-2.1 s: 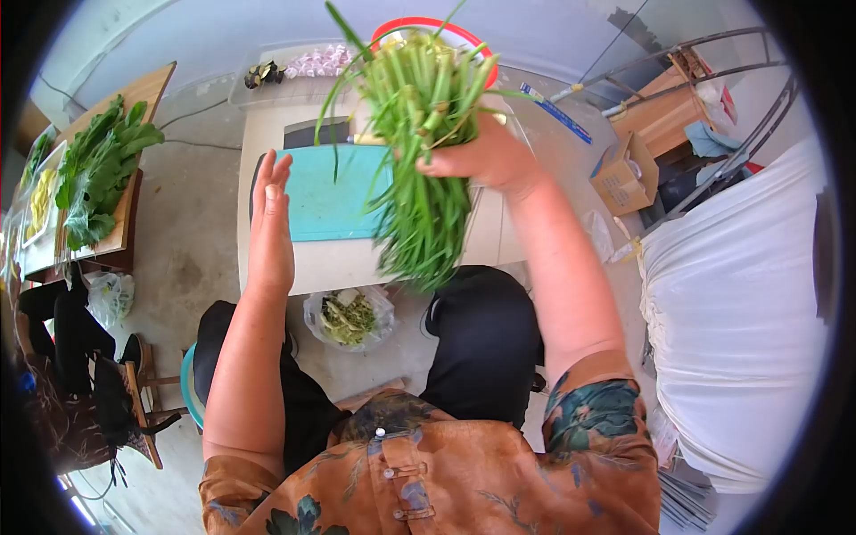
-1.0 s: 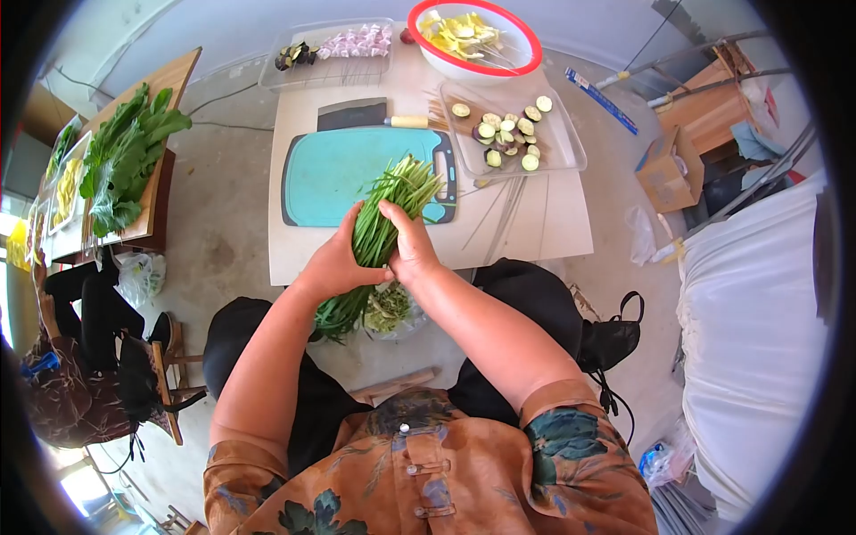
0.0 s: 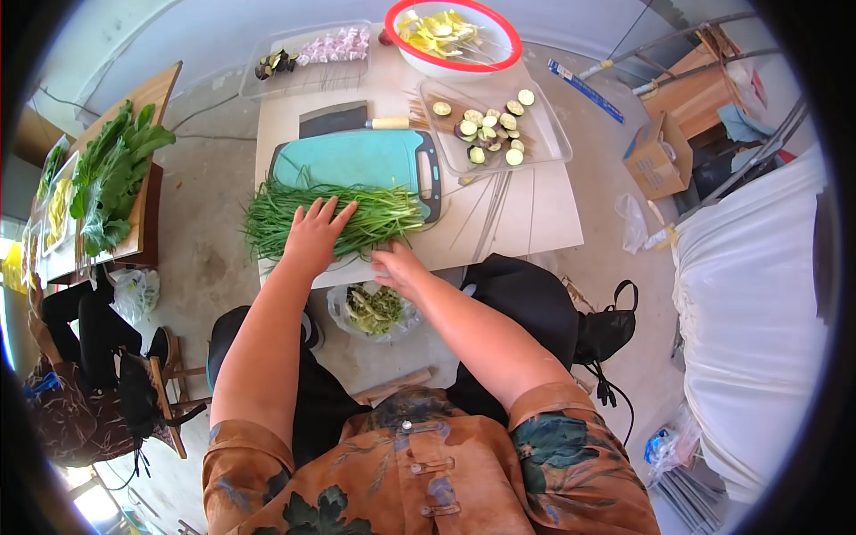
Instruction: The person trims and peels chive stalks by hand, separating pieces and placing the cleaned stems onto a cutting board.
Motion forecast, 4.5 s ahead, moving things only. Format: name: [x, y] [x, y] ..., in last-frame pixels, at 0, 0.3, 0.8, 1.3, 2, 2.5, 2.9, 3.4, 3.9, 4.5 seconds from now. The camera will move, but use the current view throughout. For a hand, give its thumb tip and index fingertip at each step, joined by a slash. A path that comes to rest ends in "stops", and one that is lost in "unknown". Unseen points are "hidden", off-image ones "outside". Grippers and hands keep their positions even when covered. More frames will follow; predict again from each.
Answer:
left hand: [331, 257]/[353, 202] [363, 268]/[374, 196] [367, 271]/[388, 202] [347, 228]/[375, 193] [352, 268]/[366, 217] [354, 292]/[355, 277] [352, 330]/[351, 315] [355, 323]/[349, 309] [351, 302]/[346, 281] [354, 281]/[362, 243]
right hand: [369, 251]/[374, 244] [407, 290]/[411, 286] [527, 239]/[532, 220] [481, 214]/[479, 199] [490, 274]/[493, 270] [423, 219]/[418, 209] [418, 238]/[421, 234] [414, 255]/[423, 247] [404, 235]/[407, 237] [403, 229]/[403, 229]

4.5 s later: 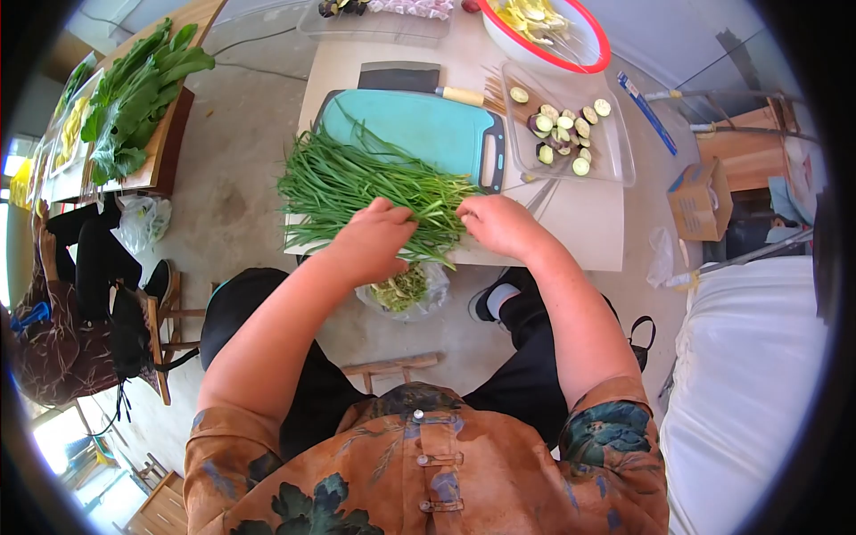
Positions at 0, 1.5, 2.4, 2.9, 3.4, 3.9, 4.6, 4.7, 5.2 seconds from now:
few chive stalks: hidden [381, 217] [416, 224] [389, 214] [340, 210] [322, 204] [384, 239] [390, 245] [410, 238]
left hand: [398, 265]/[415, 225] [372, 180]/[397, 202] [433, 200]/[438, 171] [406, 194]/[413, 175] [350, 180]/[354, 160] [326, 167]/[334, 150] [408, 200]/[424, 213] [420, 209]/[431, 226] [391, 176]/[410, 173]
right hand: [465, 221]/[462, 218] [422, 185]/[424, 169] [438, 164]/[438, 144] [490, 134]/[477, 137] [517, 138]/[507, 150] [417, 295]/[414, 288] [413, 182]/[410, 177] [412, 182]/[405, 180] [446, 154]/[445, 163]

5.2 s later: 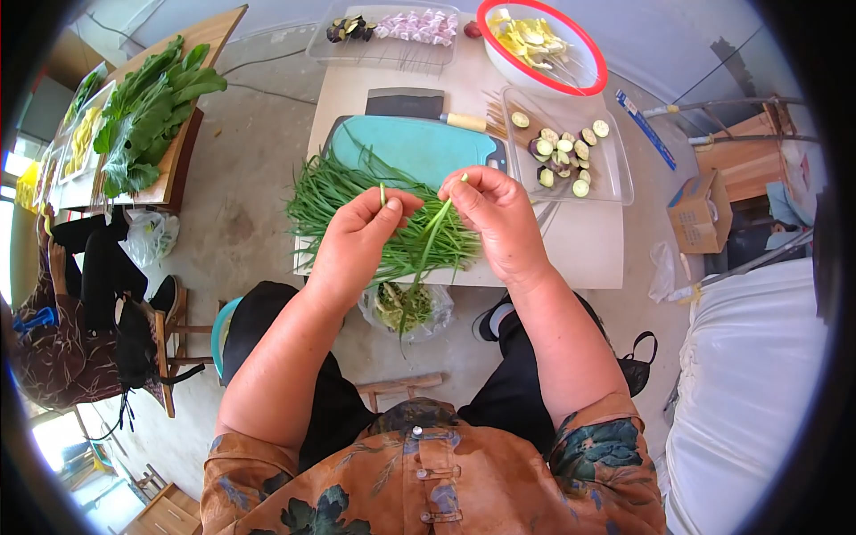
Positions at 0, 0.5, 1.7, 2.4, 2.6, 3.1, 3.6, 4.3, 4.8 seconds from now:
few chive stalks: [419, 261] [394, 267] [411, 264] [413, 267] [411, 267] [411, 270] [399, 263] [409, 254] [399, 257]
left hand: [400, 203]/[418, 200] [425, 222]/[423, 226] [429, 231]/[429, 237] [429, 231]/[433, 244] [426, 228]/[430, 242] [432, 231]/[432, 241] [414, 221]/[417, 224] [404, 210]/[424, 220] [418, 218]/[429, 228]
right hand: [452, 183]/[451, 191] [423, 213]/[423, 202] [432, 206]/[427, 212] [436, 203]/[436, 214] [446, 196]/[443, 208] [439, 207]/[438, 216] [443, 211]/[440, 206] [444, 192]/[439, 205] [440, 195]/[434, 202]

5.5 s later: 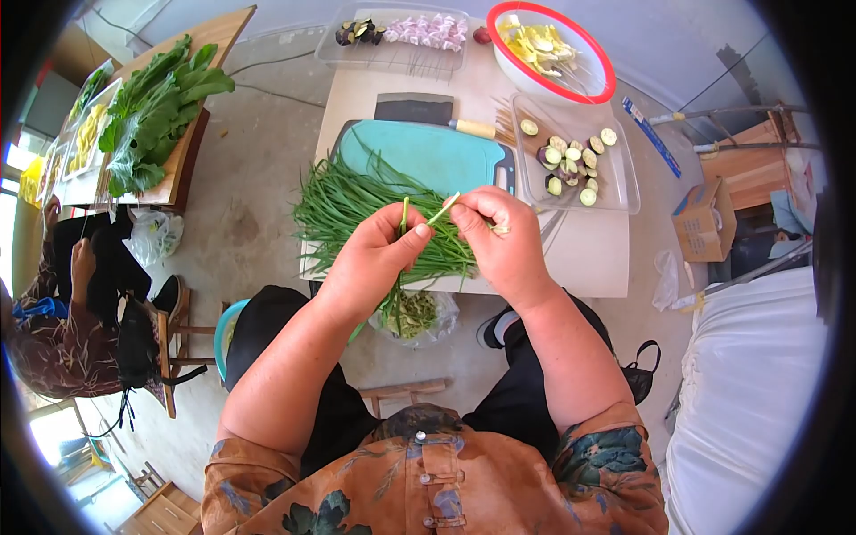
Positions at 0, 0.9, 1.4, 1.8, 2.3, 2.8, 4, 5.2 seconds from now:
few chive stalks: [400, 270] [414, 252] [411, 258] [413, 258] [403, 265] [360, 255] [423, 266] [355, 81]
left hand: [427, 229]/[423, 235] [436, 235]/[435, 243] [431, 231]/[435, 248] [437, 236]/[438, 248] [425, 227]/[434, 246] [386, 206]/[396, 217] [441, 278]/[439, 273] [384, 292]/[377, 273]
right hand: [454, 208]/[455, 207] [441, 218]/[437, 222] [450, 213]/[439, 224] [447, 219]/[446, 226] [470, 208]/[458, 217] [440, 324]/[435, 308] [446, 252]/[439, 246] [448, 101]/[445, 98]

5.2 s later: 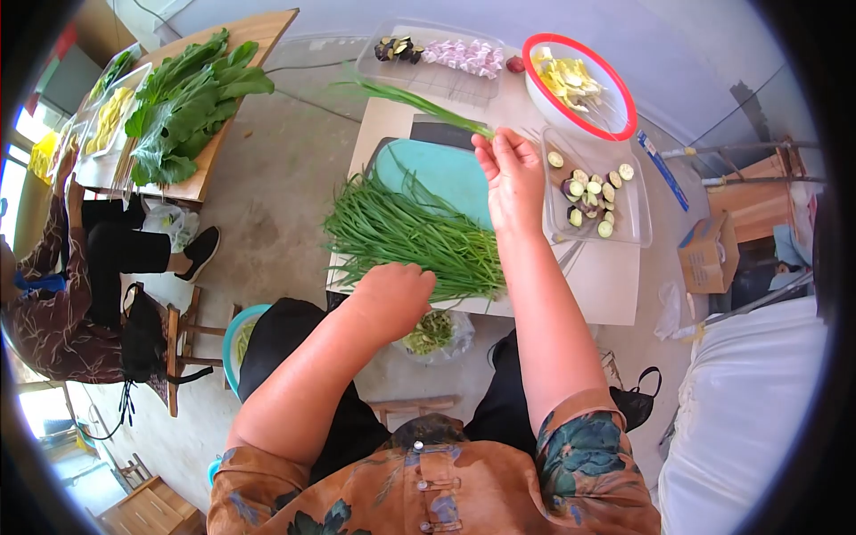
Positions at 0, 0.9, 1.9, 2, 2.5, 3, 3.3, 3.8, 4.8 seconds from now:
few chive stalks: [425, 107] [502, 180] stops
few chive stalks: hidden hidden hidden hidden [488, 244] [515, 203] [522, 227] [497, 213] [498, 220]
left hand: [423, 310]/[417, 292] [429, 313]/[427, 298] [435, 311]/[434, 295] [435, 311]/[434, 294] [440, 310]/[438, 294] [489, 260]/[492, 243] [524, 243]/[512, 213] [499, 218]/[504, 222] [495, 227]/[495, 236]
right hand: [501, 136]/[498, 132] [509, 221]/[508, 214] [509, 267]/[511, 261] [513, 274]/[513, 269] [517, 253]/[516, 247] [577, 189]/[570, 185] [562, 198]/[554, 197] [520, 217]/[520, 206] [619, 173]/[611, 178]

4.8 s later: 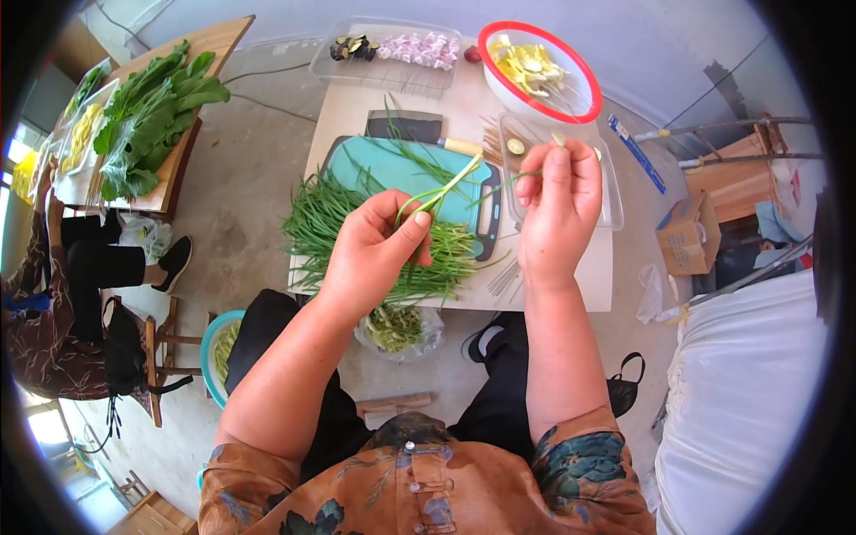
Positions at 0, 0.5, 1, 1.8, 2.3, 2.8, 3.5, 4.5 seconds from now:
few chive stalks: [428, 207] [430, 213] [418, 212] [415, 217] [406, 228] [411, 235] [403, 222] [397, 226]
left hand: [426, 216]/[426, 225] [434, 219]/[434, 216] [414, 209]/[416, 210] [413, 208]/[421, 214] [403, 199]/[424, 216] [411, 205]/[431, 212] [426, 219]/[427, 224] [417, 222]/[413, 233]
right hand: [553, 145]/[546, 152] [450, 185]/[447, 195] [437, 194]/[427, 197] [470, 178]/[458, 180] [456, 188]/[440, 189] [451, 179]/[447, 186] [453, 182]/[450, 191] [447, 189]/[454, 188]

